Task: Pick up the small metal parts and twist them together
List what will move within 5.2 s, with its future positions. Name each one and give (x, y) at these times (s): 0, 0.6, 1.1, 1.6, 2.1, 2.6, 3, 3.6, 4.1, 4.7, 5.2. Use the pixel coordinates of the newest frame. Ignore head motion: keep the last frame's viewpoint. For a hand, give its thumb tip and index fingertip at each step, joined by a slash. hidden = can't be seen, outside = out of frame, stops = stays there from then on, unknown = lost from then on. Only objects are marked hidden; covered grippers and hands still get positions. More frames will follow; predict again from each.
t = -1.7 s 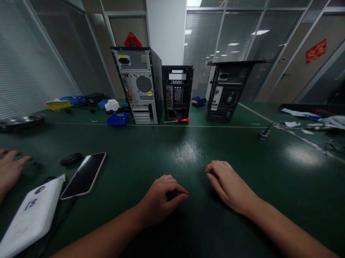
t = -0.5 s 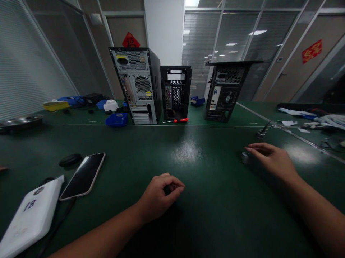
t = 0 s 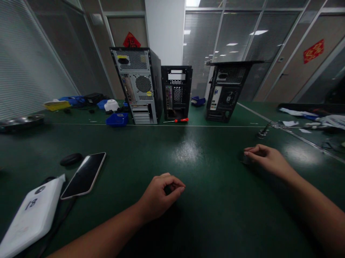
small dark metal cylinder: (246, 158) (245, 156) (207, 179) (193, 194) (201, 182) (191, 201) (231, 160) (241, 158) stops
left hand: (182, 188)/(184, 190) (182, 188)/(184, 190) (184, 192)/(185, 187) (186, 195)/(185, 194) (182, 190)/(184, 188) (190, 202)/(186, 201) (185, 192)/(186, 197) stops
right hand: (246, 153)/(248, 155) (244, 158)/(240, 150) (206, 185)/(202, 174) (194, 200)/(185, 189) (202, 187)/(194, 178) (191, 200)/(189, 198) (223, 160)/(223, 158) (263, 141)/(255, 143) (246, 149)/(246, 146) (242, 153)/(242, 154) (241, 155)/(238, 150)

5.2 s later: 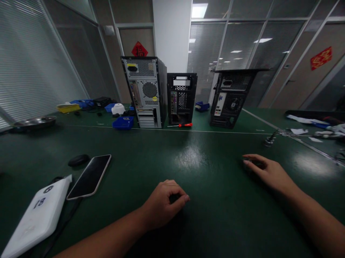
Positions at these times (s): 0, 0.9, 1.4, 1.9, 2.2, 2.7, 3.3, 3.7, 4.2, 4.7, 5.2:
small dark metal cylinder: (247, 165) (195, 203) (209, 191) hidden hidden hidden (250, 166) (250, 166) (247, 167) (250, 167) (250, 167)
left hand: (189, 197)/(188, 204) (189, 200)/(187, 205) (190, 206)/(191, 201) (198, 219)/(191, 216) (197, 217)/(192, 213) (194, 214)/(190, 214) stops
right hand: (247, 163)/(244, 157) (198, 213)/(187, 192) (207, 200)/(198, 188) (194, 212)/(191, 212) (203, 198)/(201, 196) (244, 156)/(243, 160) (260, 155)/(260, 153) (253, 159)/(254, 159) (250, 163)/(249, 160) (254, 162)/(253, 157) (254, 165)/(251, 159)

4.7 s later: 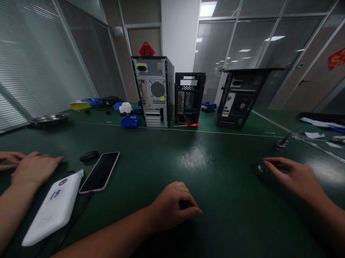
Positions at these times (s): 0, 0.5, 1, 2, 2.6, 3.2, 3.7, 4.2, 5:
small dark metal cylinder: (261, 171) (261, 171) (259, 170) (262, 171) (261, 170) (258, 171) (255, 168) (251, 165) (207, 209)
right hand: (265, 166)/(264, 160) (265, 169)/(262, 162) (265, 170)/(263, 163) (264, 169)/(268, 166) (264, 167)/(263, 165) (260, 167)/(259, 166) (258, 166)/(253, 161) (249, 166)/(243, 160) (204, 215)/(205, 210)

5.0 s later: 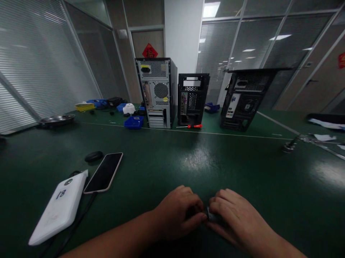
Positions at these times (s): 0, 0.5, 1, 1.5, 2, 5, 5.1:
small dark metal cylinder: (212, 214) (220, 194) (208, 206) (209, 206) hidden hidden hidden
left hand: (204, 220)/(202, 216) (197, 205)/(197, 202) (201, 212)/(201, 210) (201, 212)/(201, 208) (204, 222)/(201, 217) (195, 191)/(198, 206) (195, 191)/(199, 206)
right hand: (209, 220)/(210, 215) (219, 199)/(210, 189) (208, 210)/(204, 205) (209, 211)/(204, 203) (209, 219)/(204, 219) unknown

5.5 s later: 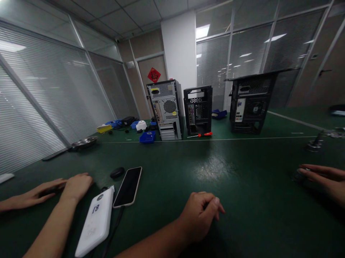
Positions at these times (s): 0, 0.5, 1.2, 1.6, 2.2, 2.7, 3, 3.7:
small dark metal cylinder: hidden (295, 175) (288, 171) (282, 172) (233, 210) (244, 197) (249, 191) hidden
left hand: (218, 199)/(224, 216) (217, 199)/(224, 216) (217, 199)/(225, 216) (219, 201)/(223, 206) (229, 223)/(223, 218) (226, 210)/(220, 226) (219, 202)/(219, 206) (227, 216)/(226, 210)

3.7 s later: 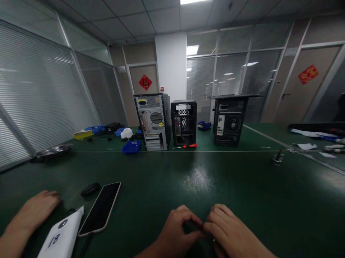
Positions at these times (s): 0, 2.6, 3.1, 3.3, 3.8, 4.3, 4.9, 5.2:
left hand: (203, 235)/(203, 229) (198, 220)/(189, 225) (200, 224)/(190, 228) stops

